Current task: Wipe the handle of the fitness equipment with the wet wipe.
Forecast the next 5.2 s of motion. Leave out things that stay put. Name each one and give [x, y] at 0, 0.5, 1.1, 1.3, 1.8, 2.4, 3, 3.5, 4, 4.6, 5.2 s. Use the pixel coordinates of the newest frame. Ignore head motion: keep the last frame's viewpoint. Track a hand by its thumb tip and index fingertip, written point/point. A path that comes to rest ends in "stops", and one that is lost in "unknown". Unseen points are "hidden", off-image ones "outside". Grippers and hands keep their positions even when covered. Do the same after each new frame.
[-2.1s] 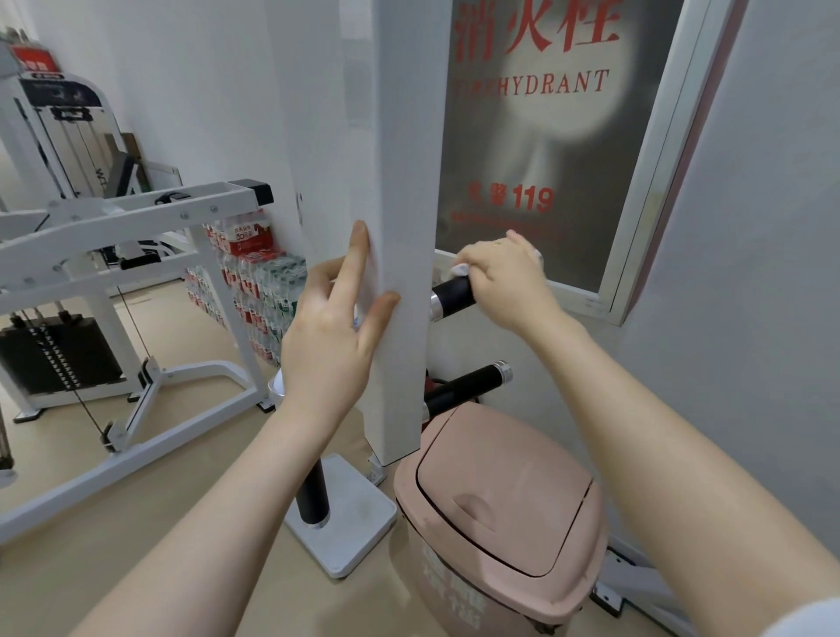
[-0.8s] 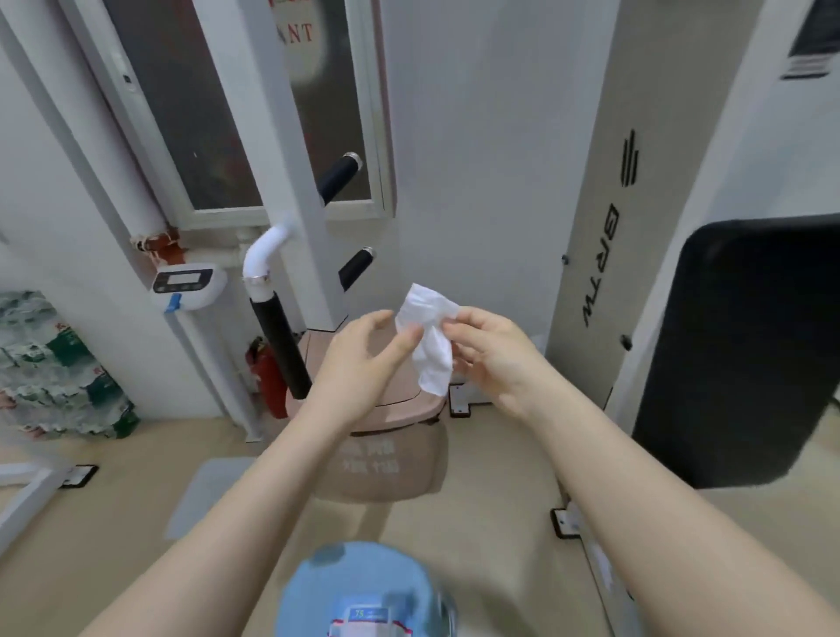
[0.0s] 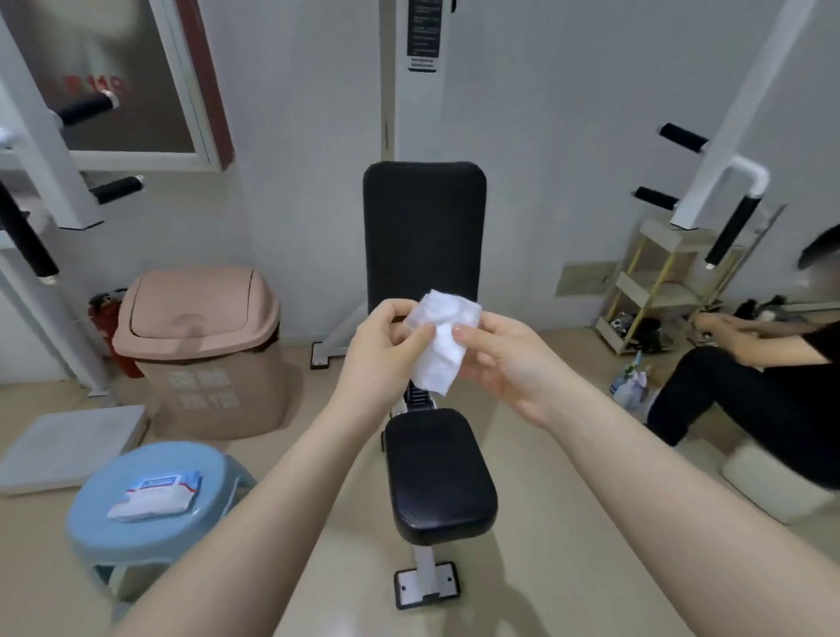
white wet wipe: [441, 339] [639, 250] [760, 217] [798, 192] [748, 219] [741, 200] [740, 232] [721, 258] [734, 246] [742, 213] [736, 229]
left hand: [433, 322]/[435, 313] [624, 237]/[632, 235] [722, 224]/[741, 218] [758, 196]/[758, 194] [772, 181]/[764, 189] [759, 182]/[759, 187] [757, 181]/[759, 185] [755, 181]/[749, 186] [750, 184]/[738, 194] [761, 186]/[753, 188] [766, 186]/[757, 187]
right hand: [451, 328]/[434, 324] [648, 238]/[632, 229] [760, 205]/[759, 202] [801, 183]/[807, 180] [744, 211]/[739, 216] [734, 208]/[741, 200] [739, 225]/[734, 228] [716, 244]/[711, 249] [733, 239]/[727, 238] [748, 215]/[746, 210] [744, 224]/[735, 224]

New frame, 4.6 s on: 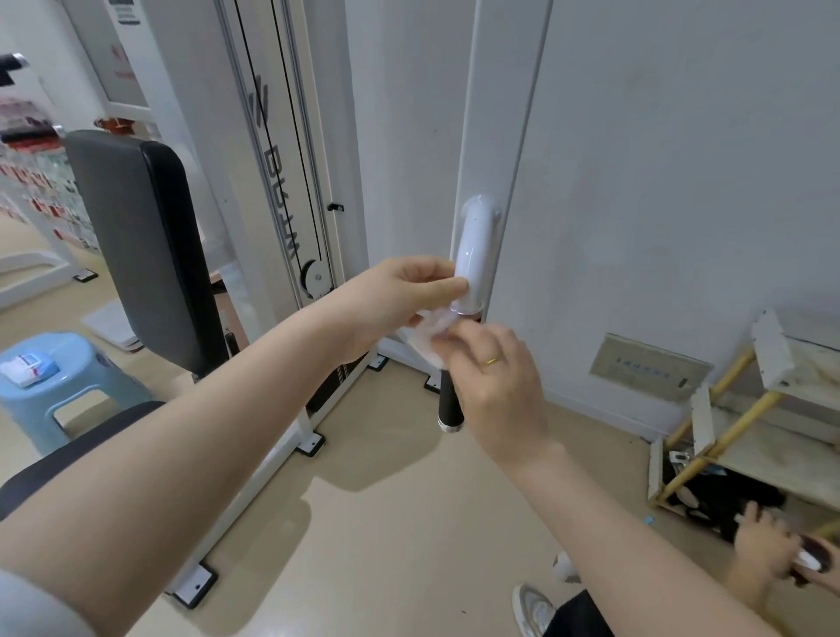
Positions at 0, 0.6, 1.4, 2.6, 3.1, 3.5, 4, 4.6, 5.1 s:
white wet wipe: [429, 335] [452, 366] [438, 386] [454, 371] [433, 401] [450, 404] [477, 435] [451, 373] [482, 325]
left hand: [466, 286]/[480, 288] [477, 291]/[494, 288] [466, 312]/[474, 290] [458, 306]/[466, 286] [439, 229]/[473, 290] [475, 241]/[498, 288] [504, 275]/[493, 303] [456, 298]/[456, 286] [477, 300]/[476, 293]
right hand: [461, 345]/[444, 331] [485, 364]/[463, 354] [452, 371]/[430, 377] [466, 360]/[466, 340] [460, 375]/[446, 375] [488, 387]/[478, 382] [495, 401]/[480, 407] [455, 369]/[440, 354] [490, 315]/[475, 307]

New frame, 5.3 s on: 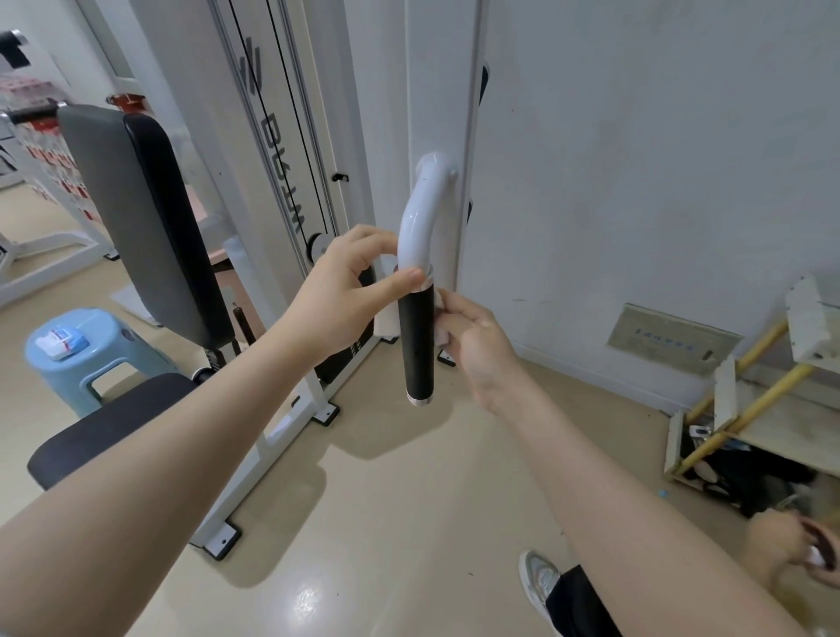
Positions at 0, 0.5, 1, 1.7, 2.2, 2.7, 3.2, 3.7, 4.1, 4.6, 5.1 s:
white wet wipe: [441, 319] [439, 312] [432, 294] [387, 327] [292, 310] [355, 274] [372, 199] [387, 182] [392, 195] [399, 209] [376, 237]
left hand: [432, 271]/[434, 260] [422, 266]/[425, 258] [416, 267]/[421, 257] [430, 275]/[438, 263] [325, 240]/[321, 206] [332, 188]/[339, 153] [325, 176]/[330, 155] [335, 182]/[337, 157] [340, 181]/[337, 157] [333, 180]/[335, 154] [330, 178]/[332, 153]
right hand: [430, 318]/[402, 305] [439, 312]/[419, 302] [417, 294]/[404, 281] [436, 304]/[409, 295] [316, 305]/[307, 278] [365, 260]/[356, 255] [392, 232]/[356, 220] [392, 218]/[364, 202] [382, 234]/[356, 228] [412, 215]/[399, 190] [373, 225]/[361, 215]

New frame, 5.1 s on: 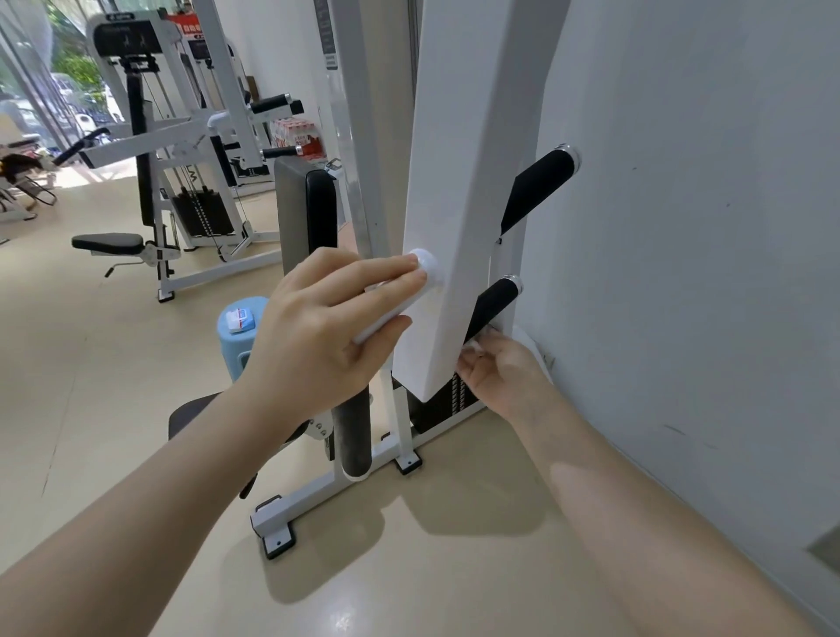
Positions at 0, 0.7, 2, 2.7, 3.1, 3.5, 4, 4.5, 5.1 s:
white wet wipe: [474, 344] hidden [488, 333] [486, 303] [475, 335] [498, 282] [457, 359] [535, 208] [546, 253]
left hand: [403, 302]/[416, 272] [413, 311]/[426, 281] [404, 302]/[418, 272] [399, 301]/[412, 271] [398, 299]/[411, 269] [408, 307]/[422, 278] [398, 298]/[412, 270] [419, 321]/[438, 282] [525, 242]/[548, 128]
right hand: [474, 331]/[465, 315] [487, 335]/[458, 334] [486, 326]/[479, 320] [491, 347]/[471, 311] [480, 322]/[451, 305] [516, 287]/[500, 284] [451, 335]/[439, 331] [533, 255]/[533, 199] [561, 236]/[534, 203]

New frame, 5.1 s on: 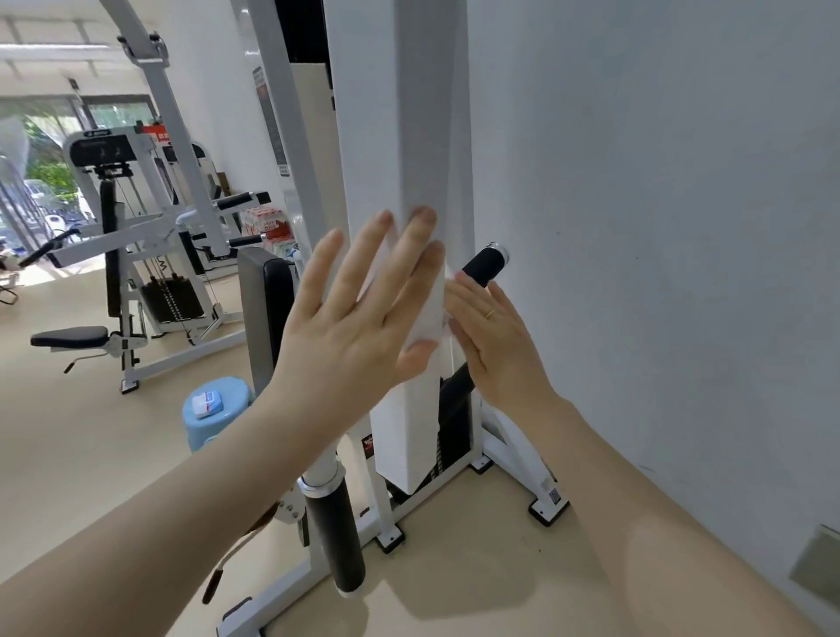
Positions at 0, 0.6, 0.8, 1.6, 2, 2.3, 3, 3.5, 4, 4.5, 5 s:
white wet wipe: [448, 322] [448, 271] [448, 256] [445, 250] [456, 252] [454, 253] [467, 304] [432, 349] [439, 262] [434, 259] [457, 238]
left hand: [419, 318]/[416, 238] [411, 313]/[411, 228] [411, 314]/[394, 204] [405, 313]/[374, 205] [410, 330]/[374, 238] [404, 332]/[371, 236] [398, 331]/[372, 236] [394, 336]/[374, 236] [395, 337]/[369, 235] [394, 336]/[369, 234] [381, 327]/[350, 226]
right hand: [453, 309]/[436, 283] [444, 306]/[423, 281] [470, 291]/[460, 253] [468, 276]/[456, 247] [479, 272]/[473, 246] [472, 269]/[467, 254] [461, 306]/[465, 302] [425, 337]/[414, 331] [427, 290]/[411, 289] [453, 306]/[409, 281] [479, 272]/[446, 251]

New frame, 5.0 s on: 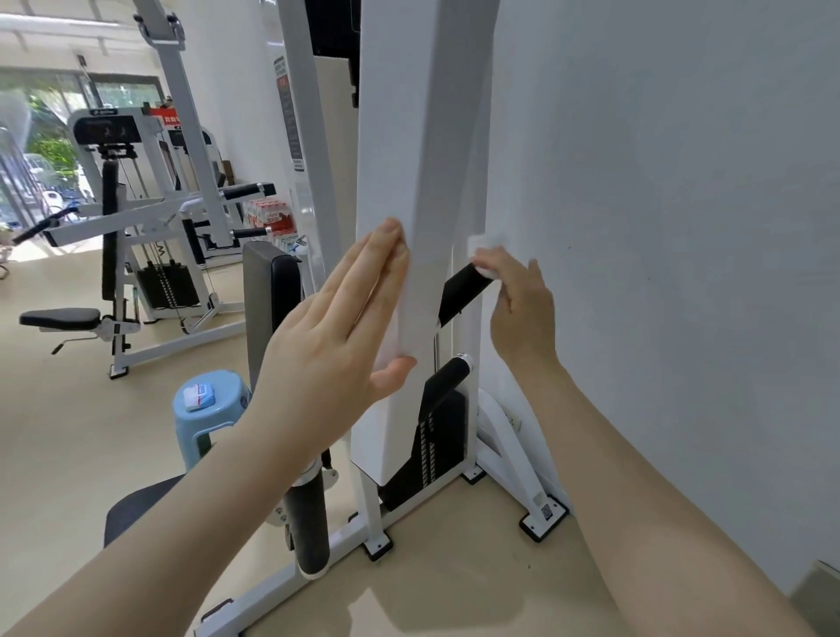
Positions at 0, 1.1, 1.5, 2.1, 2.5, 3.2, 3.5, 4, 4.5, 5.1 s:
white wet wipe: [486, 251] [465, 324] [465, 346] [465, 417] [197, 485] outside outside outside outside [0, 241]
left hand: [409, 344]/[389, 236] [413, 342]/[392, 234] [420, 347]/[406, 238] [463, 414]/[453, 285] [131, 572]/[175, 419] outside outside outside outside outside
right hand: [508, 288]/[473, 263] [459, 321]/[451, 301] [460, 307]/[433, 298] [520, 419]/[478, 426] [274, 478]/[205, 483] outside outside outside outside [8, 234]/[10, 235]

